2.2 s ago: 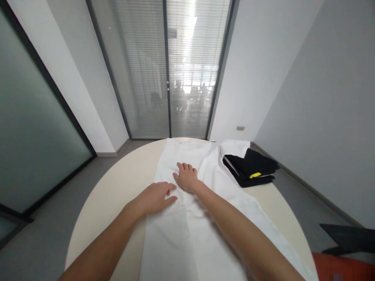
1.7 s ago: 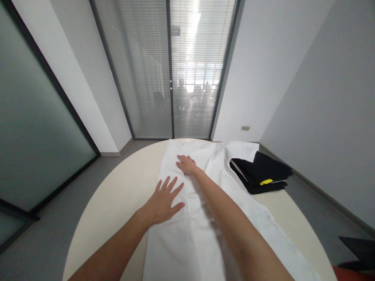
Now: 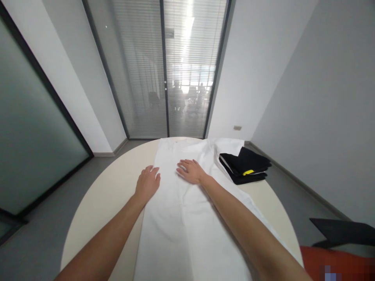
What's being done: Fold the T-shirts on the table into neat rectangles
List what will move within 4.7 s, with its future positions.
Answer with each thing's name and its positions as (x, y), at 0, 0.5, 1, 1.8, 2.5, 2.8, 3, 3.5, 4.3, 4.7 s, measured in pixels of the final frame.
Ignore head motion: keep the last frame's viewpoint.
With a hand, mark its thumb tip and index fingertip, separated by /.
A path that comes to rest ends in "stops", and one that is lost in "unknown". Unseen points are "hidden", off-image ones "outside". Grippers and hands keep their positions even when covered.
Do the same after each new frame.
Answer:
white T-shirt: (189, 201) (195, 198) (195, 193) (187, 197) (186, 193) (186, 187) (185, 186) (187, 192) (190, 191) (191, 192)
left hand: (158, 174)/(158, 169) (155, 164)/(153, 166) (157, 161)/(153, 164) (153, 162)/(147, 164) (156, 153)/(152, 156) (155, 151)/(152, 152) (152, 150)/(148, 151) (177, 155)/(169, 150) (183, 164)/(180, 156) (188, 165)/(187, 156)
right hand: (178, 171)/(177, 166) (170, 218)/(160, 199) (166, 226)/(161, 218) (134, 247)/(139, 242) (147, 256)/(137, 239) (157, 237)/(143, 234) (160, 232)/(145, 232) (201, 152)/(200, 152) (229, 145)/(230, 138) (224, 138)/(223, 130)

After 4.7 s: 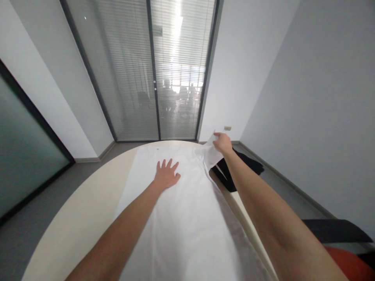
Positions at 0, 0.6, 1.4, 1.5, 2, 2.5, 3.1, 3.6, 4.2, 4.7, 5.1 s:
white T-shirt: (183, 205) (177, 203) (173, 207) (173, 207) (173, 208) (170, 207) (162, 206) (165, 208) (165, 209) (165, 212) (164, 219)
left hand: (179, 174)/(178, 163) (173, 166)/(170, 162) (163, 170)/(159, 164) (164, 170)/(160, 165) (163, 171)/(160, 165) (156, 166)/(153, 164) (153, 166)/(153, 163) (156, 169)/(155, 165) (157, 170)/(157, 167) (161, 170)/(157, 169) (162, 181)/(166, 174)
right hand: (216, 143)/(215, 134) (193, 153)/(186, 144) (175, 171)/(178, 163) (176, 170)/(179, 163) (200, 164)/(200, 160) (195, 162)/(194, 157) (166, 169)/(163, 160) (165, 180)/(169, 172) (161, 182)/(164, 175) (168, 198)/(176, 186) (181, 221)/(193, 210)

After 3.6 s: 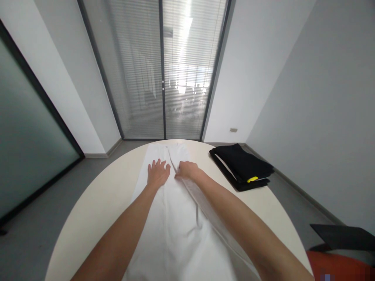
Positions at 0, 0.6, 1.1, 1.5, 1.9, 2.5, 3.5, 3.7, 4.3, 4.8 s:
white T-shirt: (176, 203) (177, 204) (177, 207) (178, 212) (177, 217) (174, 222) (168, 205) (172, 202) (176, 212) (180, 211)
left hand: (168, 165)/(166, 162) (169, 166)/(168, 164) (173, 167)/(168, 166) (174, 177)/(177, 171) (174, 176)/(176, 173) (174, 175)/(176, 173) (149, 166)/(154, 163) (154, 161)/(159, 159) (199, 199)/(198, 197) (223, 244)/(224, 242)
right hand: (177, 176)/(180, 169) (173, 178)/(175, 171) (181, 193)/(187, 182) (195, 215)/(205, 206) (204, 227)/(195, 206) (189, 236)/(189, 226) (195, 171)/(190, 166) (198, 167)/(193, 162) (202, 172)/(201, 171) (207, 183)/(203, 179)

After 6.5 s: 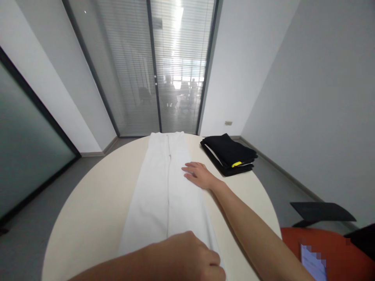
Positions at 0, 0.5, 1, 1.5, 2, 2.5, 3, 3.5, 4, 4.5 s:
left hand: outside/(205, 277) (175, 191)/(177, 179) (165, 193)/(165, 174) (164, 194)/(169, 180) (162, 195)/(167, 189) (163, 217)/(167, 212) (162, 228)/(165, 228) (158, 246)/(169, 237) (172, 265)/(176, 260) (164, 243)/(173, 234)
right hand: (186, 176)/(183, 169) (176, 196)/(170, 177) (178, 230)/(161, 190) (175, 220)/(166, 217) (177, 207)/(167, 201) (190, 187)/(196, 184) (200, 195)/(209, 196) (199, 194)/(207, 193) (200, 200)/(208, 198) (195, 194)/(201, 191)

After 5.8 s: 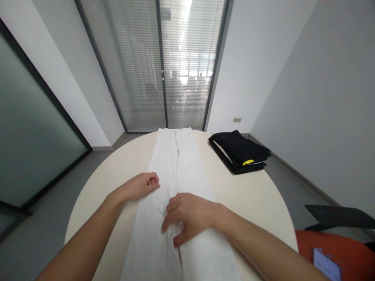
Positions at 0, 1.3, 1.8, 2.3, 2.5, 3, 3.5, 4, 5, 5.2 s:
white T-shirt: (177, 190) (177, 189) (178, 192) (178, 192) (178, 192) (178, 192) (179, 193) (179, 189) (179, 180) (180, 188)
left hand: (162, 186)/(158, 188) (148, 181)/(143, 185) (150, 190)/(139, 196) (149, 180)/(146, 178) (145, 186)/(148, 186) (143, 199)/(150, 194) (151, 197)/(149, 197) (147, 187)/(147, 183) (150, 179)/(151, 183) (148, 190)/(150, 193)
right hand: (171, 247)/(164, 232) (207, 180)/(211, 180) (207, 189)/(218, 190) (207, 181)/(209, 177) (212, 185)/(209, 184) (215, 199)/(211, 197) (213, 201)/(209, 196) (214, 192)/(211, 184) (207, 180)/(206, 180) (213, 189)/(211, 189)

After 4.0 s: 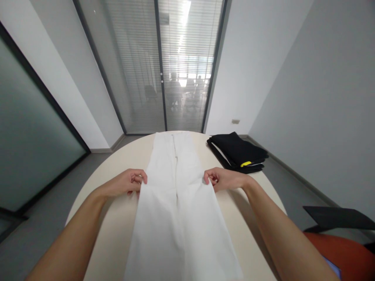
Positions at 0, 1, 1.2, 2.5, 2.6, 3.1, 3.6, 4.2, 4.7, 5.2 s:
white T-shirt: (176, 191) (177, 182) (178, 191) (180, 194) (180, 194) (179, 188) (180, 191) (178, 176) (181, 187) (181, 186)
left hand: (145, 190)/(145, 185) (148, 182)/(149, 186) (146, 193)/(147, 196) (144, 193)/(152, 192) (144, 193)/(152, 191) (148, 184)/(155, 184) (152, 187)/(160, 183) (152, 169)/(155, 165) (151, 184)/(157, 179) (152, 183)/(159, 185)
right hand: (211, 194)/(209, 186) (205, 182)/(204, 182) (211, 191)/(209, 192) (212, 189)/(205, 182) (214, 191)/(206, 184) (207, 183)/(202, 179) (204, 185)/(199, 182) (200, 168)/(198, 160) (204, 181)/(202, 180) (212, 183)/(206, 181)

